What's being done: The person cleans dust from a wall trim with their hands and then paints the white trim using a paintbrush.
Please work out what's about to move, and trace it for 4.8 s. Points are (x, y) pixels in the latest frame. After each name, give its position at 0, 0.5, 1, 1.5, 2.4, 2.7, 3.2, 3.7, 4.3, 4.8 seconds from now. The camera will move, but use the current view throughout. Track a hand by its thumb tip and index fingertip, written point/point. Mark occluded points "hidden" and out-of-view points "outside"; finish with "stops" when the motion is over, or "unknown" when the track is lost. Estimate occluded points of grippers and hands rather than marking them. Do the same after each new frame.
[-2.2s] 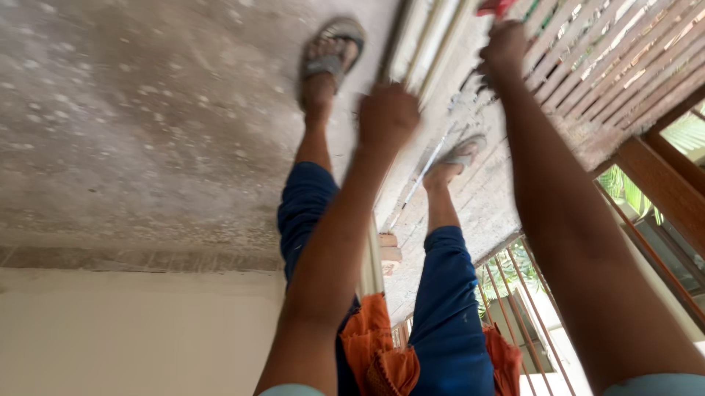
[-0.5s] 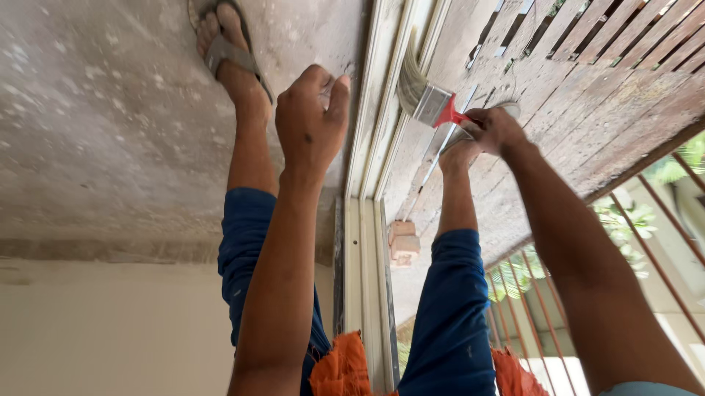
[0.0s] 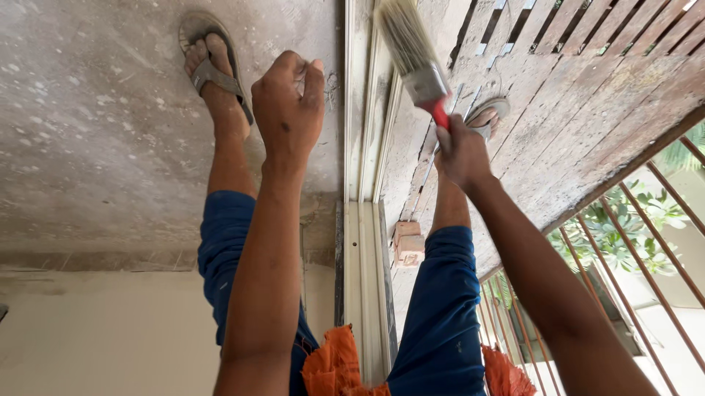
red-handled paintbrush: (425, 85) (405, 126) (421, 113) (406, 106) (405, 148) (385, 170) (390, 138) (399, 145) (379, 176) (375, 133)
left hand: (316, 60)/(311, 76) (326, 63)/(315, 85) (325, 59)/(312, 74) (318, 71)/(310, 85) (322, 72)/(312, 86) (314, 72)/(306, 90) (306, 81)/(297, 97) (322, 72)/(316, 86) (316, 74)/(303, 91) (319, 69)/(312, 89)
right hand: (435, 132)/(441, 127) (413, 159)/(426, 164) (467, 134)/(457, 115) (418, 152)/(429, 157) (435, 161)/(435, 157) (402, 206)/(409, 201) (378, 176)/(389, 180) (403, 174)/(413, 173) (392, 208)/(398, 201) (374, 177)/(384, 171)

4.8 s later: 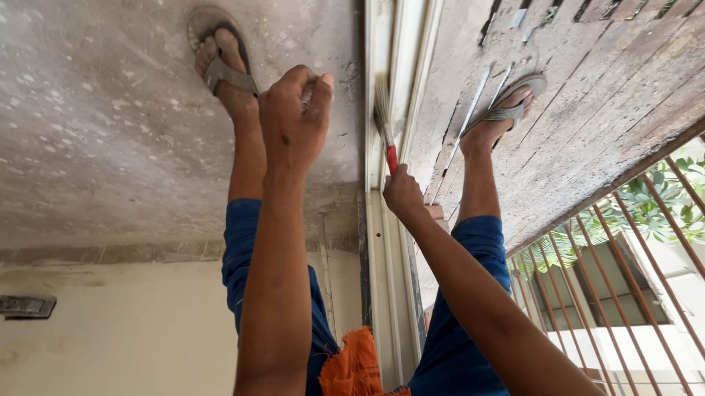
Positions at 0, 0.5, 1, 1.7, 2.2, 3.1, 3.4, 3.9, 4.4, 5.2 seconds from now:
red-handled paintbrush: (388, 134) (387, 149) (372, 131) (388, 167) (402, 147) (385, 208) (398, 184) (409, 165) (377, 207) (386, 180)
left hand: (329, 75)/(323, 96) (330, 77)/(320, 92) (322, 85)/(310, 103) (334, 82)/(325, 103) (327, 76)/(314, 97) (331, 79)/(320, 100) (337, 75)/(324, 95) (334, 81)/(323, 105) (321, 80)/(307, 103) (334, 88)/(321, 108)
right hand: (388, 178)/(398, 172) (413, 171)/(415, 168) (384, 171)/(395, 165) (412, 192)/(411, 181) (408, 184)/(417, 178) (392, 249)/(399, 240) (403, 224)/(412, 217) (404, 207)/(413, 204) (397, 241)/(402, 231) (409, 210)/(406, 200)

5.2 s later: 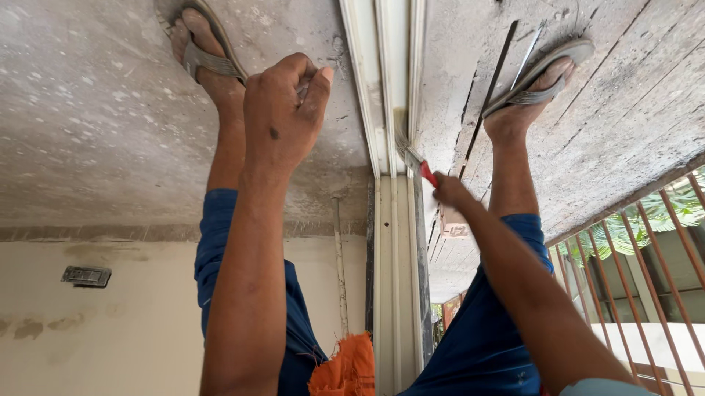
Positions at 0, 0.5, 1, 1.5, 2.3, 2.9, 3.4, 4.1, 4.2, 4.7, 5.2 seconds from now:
red-handled paintbrush: (413, 161) (400, 180) (402, 177) (411, 162) (397, 163) (402, 171) (383, 189) (402, 171) (401, 175) (329, 220) (411, 190)
left hand: (328, 70)/(315, 94) (330, 68)/(318, 90) (328, 76)/(311, 102) (335, 83)/(321, 106) (328, 93)/(309, 116) (324, 107)/(309, 127) (322, 98)/(309, 119) (324, 97)/(310, 118) (334, 96)/(317, 115) (336, 83)/(321, 105) (344, 80)/(336, 102)
right hand: (438, 193)/(435, 182) (440, 202)/(432, 191) (403, 212)/(409, 203) (441, 189)/(435, 181) (403, 197)/(407, 187) (431, 198)/(427, 192) (413, 213)/(411, 207) (429, 205)/(427, 198) (431, 203)/(428, 196) (363, 241)/(357, 231) (404, 216)/(401, 222)

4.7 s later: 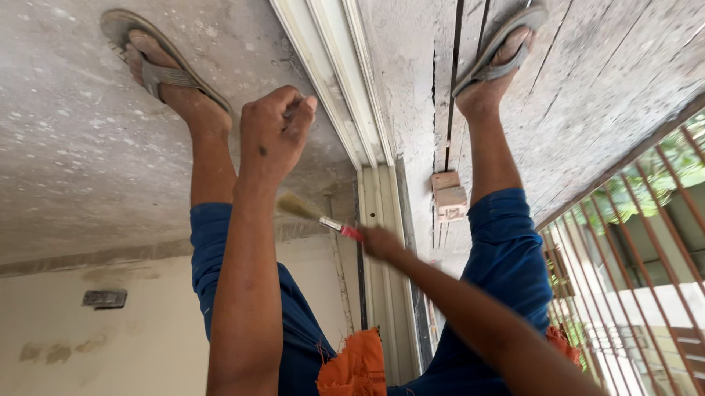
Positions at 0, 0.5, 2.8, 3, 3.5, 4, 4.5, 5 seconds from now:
red-handled paintbrush: (331, 223) (411, 187) hidden outside outside (437, 188) (416, 148) (420, 137)
left hand: (314, 98)/(303, 119) (318, 96)/(315, 116) (312, 82)/(310, 102) (303, 80)/(304, 103) (307, 89)/(305, 110) (317, 90)/(315, 115) (312, 97)/(312, 116) (310, 92)/(305, 117)
right hand: (366, 241)/(360, 232) (405, 214)/(403, 220) outside (475, 37)/(475, 22) (456, 61)/(460, 28) (458, 225)/(459, 204) (440, 181)/(439, 162) (438, 158)/(437, 152)

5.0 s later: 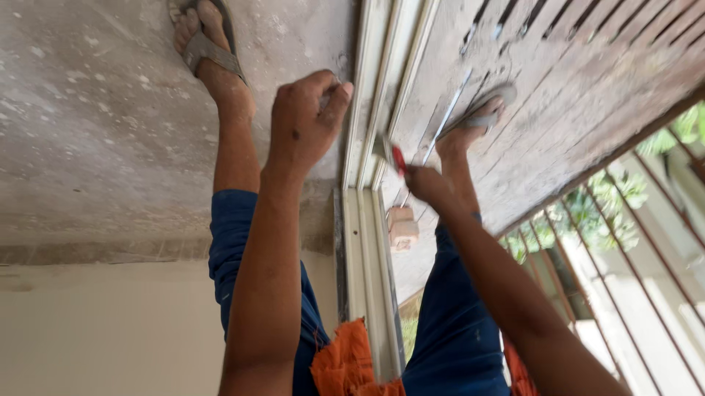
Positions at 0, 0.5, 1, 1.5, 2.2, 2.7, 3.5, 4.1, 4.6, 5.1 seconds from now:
red-handled paintbrush: (391, 153) (420, 144) (424, 65) (411, 127) (383, 91) (387, 150) (394, 89) (390, 147) (402, 171) (383, 144)
right hand: (405, 172)/(403, 168) (445, 183)/(443, 158) (429, 119)/(437, 92) (434, 149)/(432, 133) (391, 145)/(400, 112) (401, 188)/(403, 164) (389, 161)/(409, 124) (405, 192)/(407, 162) (440, 201)/(430, 178) (392, 192)/(398, 161)

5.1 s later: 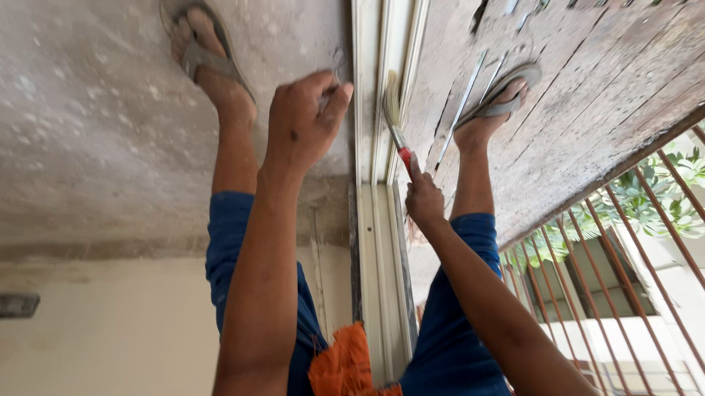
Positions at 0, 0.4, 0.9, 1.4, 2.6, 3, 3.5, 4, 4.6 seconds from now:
red-handled paintbrush: (398, 136) (389, 155) (395, 181) (388, 155) (386, 165) (381, 170) (379, 190) (389, 175) (386, 194)
left hand: (349, 87)/(332, 109) (347, 83)/(334, 104) (350, 82)/(336, 100) (348, 76)/(333, 100) (349, 83)/(333, 106) (342, 80)/(323, 105) (341, 73)/(326, 93) (348, 79)/(329, 104) (346, 73)/(331, 97)
right hand: (408, 186)/(414, 153) (412, 195)/(411, 167) (426, 216)/(420, 188) (395, 205)/(401, 175) (397, 213)/(400, 180) (408, 206)/(399, 181) (413, 228)/(406, 198) (414, 212)/(408, 188) (425, 232)/(413, 212)

